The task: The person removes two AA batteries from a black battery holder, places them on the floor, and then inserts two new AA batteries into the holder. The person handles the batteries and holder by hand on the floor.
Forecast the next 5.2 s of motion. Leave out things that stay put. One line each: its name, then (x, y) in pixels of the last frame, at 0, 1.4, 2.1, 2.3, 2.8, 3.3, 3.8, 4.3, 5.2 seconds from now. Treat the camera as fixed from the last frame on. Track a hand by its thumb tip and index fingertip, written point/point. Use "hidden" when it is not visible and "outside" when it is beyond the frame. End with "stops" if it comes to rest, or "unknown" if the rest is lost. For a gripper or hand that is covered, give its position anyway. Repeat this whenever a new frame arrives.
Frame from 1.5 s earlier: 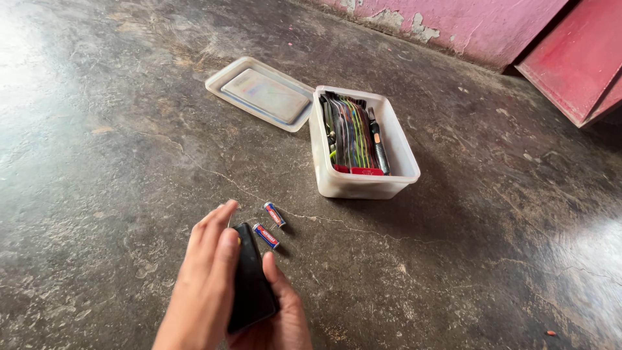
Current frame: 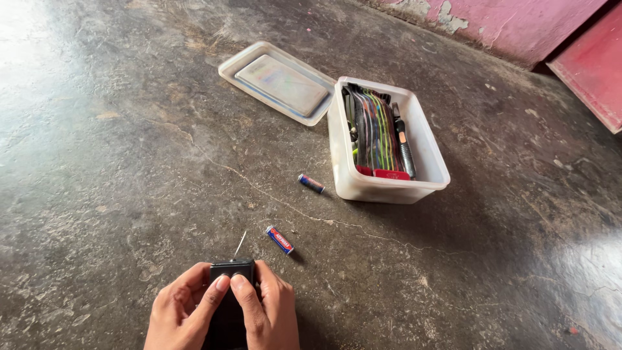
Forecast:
black battery holder: (231, 287) (213, 204) (213, 209) (214, 213) (211, 221) (211, 227) (218, 208) stops
left hand: (225, 279)/(226, 274) (202, 206)/(204, 215) (206, 210)/(206, 216) (206, 211)/(206, 216) (201, 211)/(207, 217) (203, 212)/(207, 213) (207, 206)/(211, 217) stops
right hand: (240, 275)/(237, 285) (221, 206)/(220, 213) (221, 207)/(217, 219) (221, 208)/(218, 220) (220, 210)/(215, 220) (217, 216)/(218, 222) (223, 206)/(225, 211) (222, 207)/(226, 209) (223, 213)/(227, 215)

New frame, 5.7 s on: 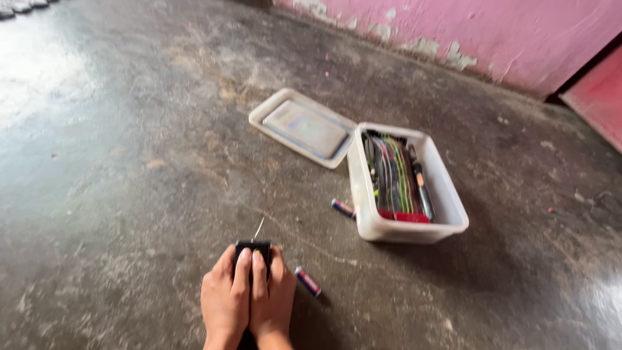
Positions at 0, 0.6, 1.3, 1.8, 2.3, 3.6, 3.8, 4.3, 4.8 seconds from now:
black battery holder: (253, 255) (258, 217) (259, 220) (253, 261) (249, 261) (249, 277) (256, 287) (233, 307) (263, 275)
left hand: (244, 253)/(243, 252) (248, 228)/(246, 228) (249, 240)/(249, 217) (252, 260)/(247, 244) (243, 251)/(243, 255) (242, 256)/(240, 254) (246, 259)/(233, 254) (205, 279)/(243, 267) (240, 236)/(263, 251)
right hand: (260, 256)/(258, 257) (262, 229)/(265, 229) (263, 229)/(276, 216) (258, 253)/(261, 244) (257, 252)/(258, 253) (257, 259)/(258, 263) (260, 275)/(259, 277) (265, 304)/(248, 300) (315, 297)/(314, 282)

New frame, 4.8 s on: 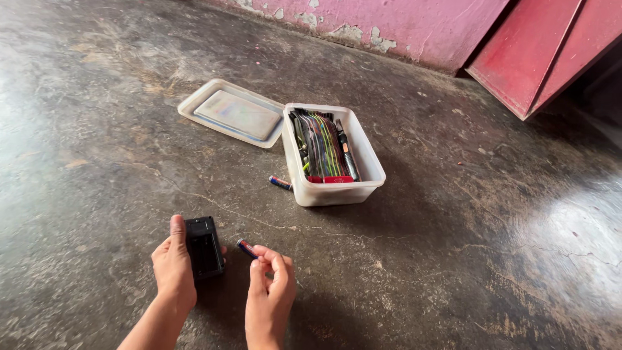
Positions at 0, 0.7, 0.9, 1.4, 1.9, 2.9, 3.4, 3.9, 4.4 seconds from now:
black battery holder: (203, 249) (214, 255) (214, 260) (233, 255) (253, 252) (253, 252) (234, 253) (221, 253) (225, 255)
blue and red AA battery: (250, 252) (257, 241) (258, 247) (265, 258) (286, 200) (299, 180) (278, 212) (231, 250) (240, 247)
left hand: (178, 218)/(204, 232) (199, 246)/(196, 224) (203, 250)/(191, 226) (225, 249)/(205, 229) (272, 218)/(273, 201) (266, 189)/(272, 168) (283, 247)/(246, 180) (229, 296)/(208, 229) (221, 279)/(214, 229)
right hand: (255, 262)/(254, 250) (256, 245)/(260, 235) (259, 251)/(262, 227) (271, 259)/(271, 242) (299, 204)/(296, 188) (294, 191)/(314, 156) (279, 220)/(286, 190) (236, 261)/(240, 230) (241, 250)/(236, 234)

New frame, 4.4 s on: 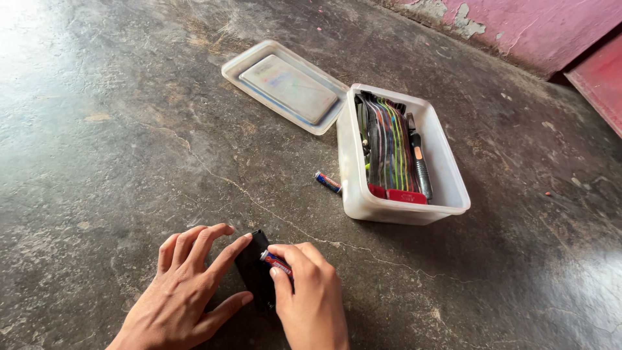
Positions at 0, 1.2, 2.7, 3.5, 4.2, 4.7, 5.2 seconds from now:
black battery holder: (258, 272) (251, 262) (248, 276) (261, 280) (252, 286) (260, 282) (264, 278)
blue and red AA battery: (277, 263) (260, 259) hidden (289, 274) (280, 281) (275, 285) (276, 280)
left hand: (248, 299)/(249, 234) (253, 309)/(239, 224) (257, 314)/(245, 225) (265, 321)/(247, 226) (265, 324)/(250, 230) stops
right hand: (277, 268)/(274, 246) (257, 274)/(264, 261) (252, 270)/(255, 246) (291, 271)/(297, 252) (266, 260)/(269, 257) (274, 255)/(274, 251) (272, 260)/(272, 252)

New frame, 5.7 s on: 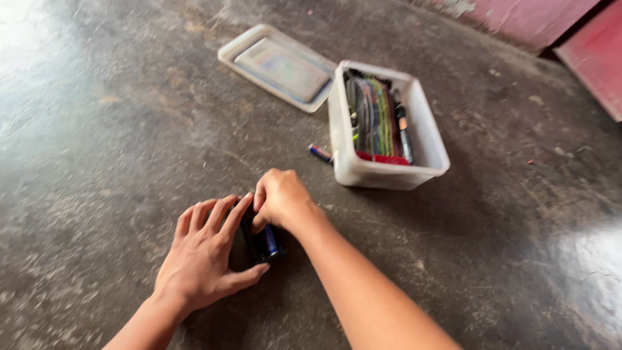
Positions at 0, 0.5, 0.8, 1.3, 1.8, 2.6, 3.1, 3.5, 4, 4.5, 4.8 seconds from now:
black battery holder: (260, 233) (255, 228) (254, 224) (258, 225) (257, 230) (266, 230) (272, 220) (254, 230) (241, 190) (220, 165) (218, 159)
blue and red AA battery: (269, 239) (265, 227) (275, 229) (268, 221) (270, 246) (273, 236) (279, 228) (261, 233) (247, 196) (223, 171) (220, 165)
left hand: (263, 268)/(247, 191) (264, 267)/(249, 189) (265, 265)/(246, 186) (264, 266)/(247, 187) (268, 268)/(250, 188) (267, 269)/(254, 186) (221, 259)/(239, 144) (183, 236)/(240, 159) (229, 248)/(224, 160) (237, 197)/(218, 140) (237, 191)/(217, 133)
right hand: (256, 226)/(262, 208) (262, 238)/(268, 216) (268, 224)/(277, 214) (261, 211)/(263, 196) (268, 217)/(267, 218) (261, 223)/(265, 198) (267, 215)/(284, 197) (253, 289)/(274, 217) (253, 225)/(257, 190) (272, 171)/(290, 146) (268, 165)/(293, 143)

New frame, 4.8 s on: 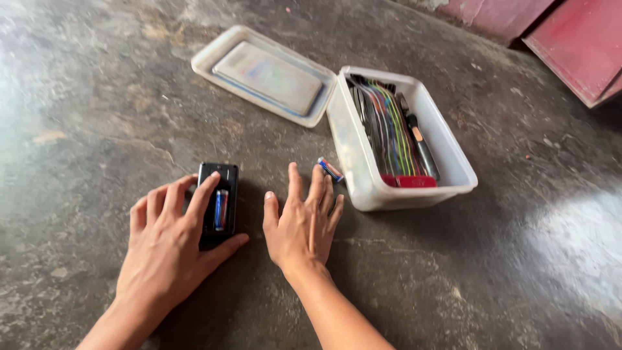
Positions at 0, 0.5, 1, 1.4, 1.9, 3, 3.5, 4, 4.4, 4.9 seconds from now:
black battery holder: (217, 202) (220, 209) (218, 194) (232, 234) (221, 223) (228, 213) (226, 207) (233, 217) (233, 219) (230, 230)
blue and red AA battery: (221, 210) (223, 216) (223, 200) (249, 230) hidden (242, 211) (241, 205) (246, 212) (244, 217) (239, 232)
blue and red AA battery: (330, 170) (322, 169) (299, 235) (279, 297) (224, 225) (230, 219) (228, 217) (236, 224) (235, 228) (226, 241)
left hand: (245, 237)/(210, 171) (250, 234)/(218, 169) (248, 228)/(209, 161) (241, 315)/(212, 243) (226, 245)/(205, 176) (223, 243)/(214, 186) (214, 234)/(207, 174) (204, 234)/(209, 177) (199, 233)/(215, 181) (194, 239)/(223, 192)
right hand: (272, 195)/(297, 166) (296, 172)/(305, 151) (269, 238)/(260, 219) (283, 281)/(284, 257) (242, 223)/(232, 207) (259, 221)/(244, 207) (258, 214)/(251, 193) (253, 229)/(246, 182) (258, 236)/(255, 200) (249, 253)/(254, 221)

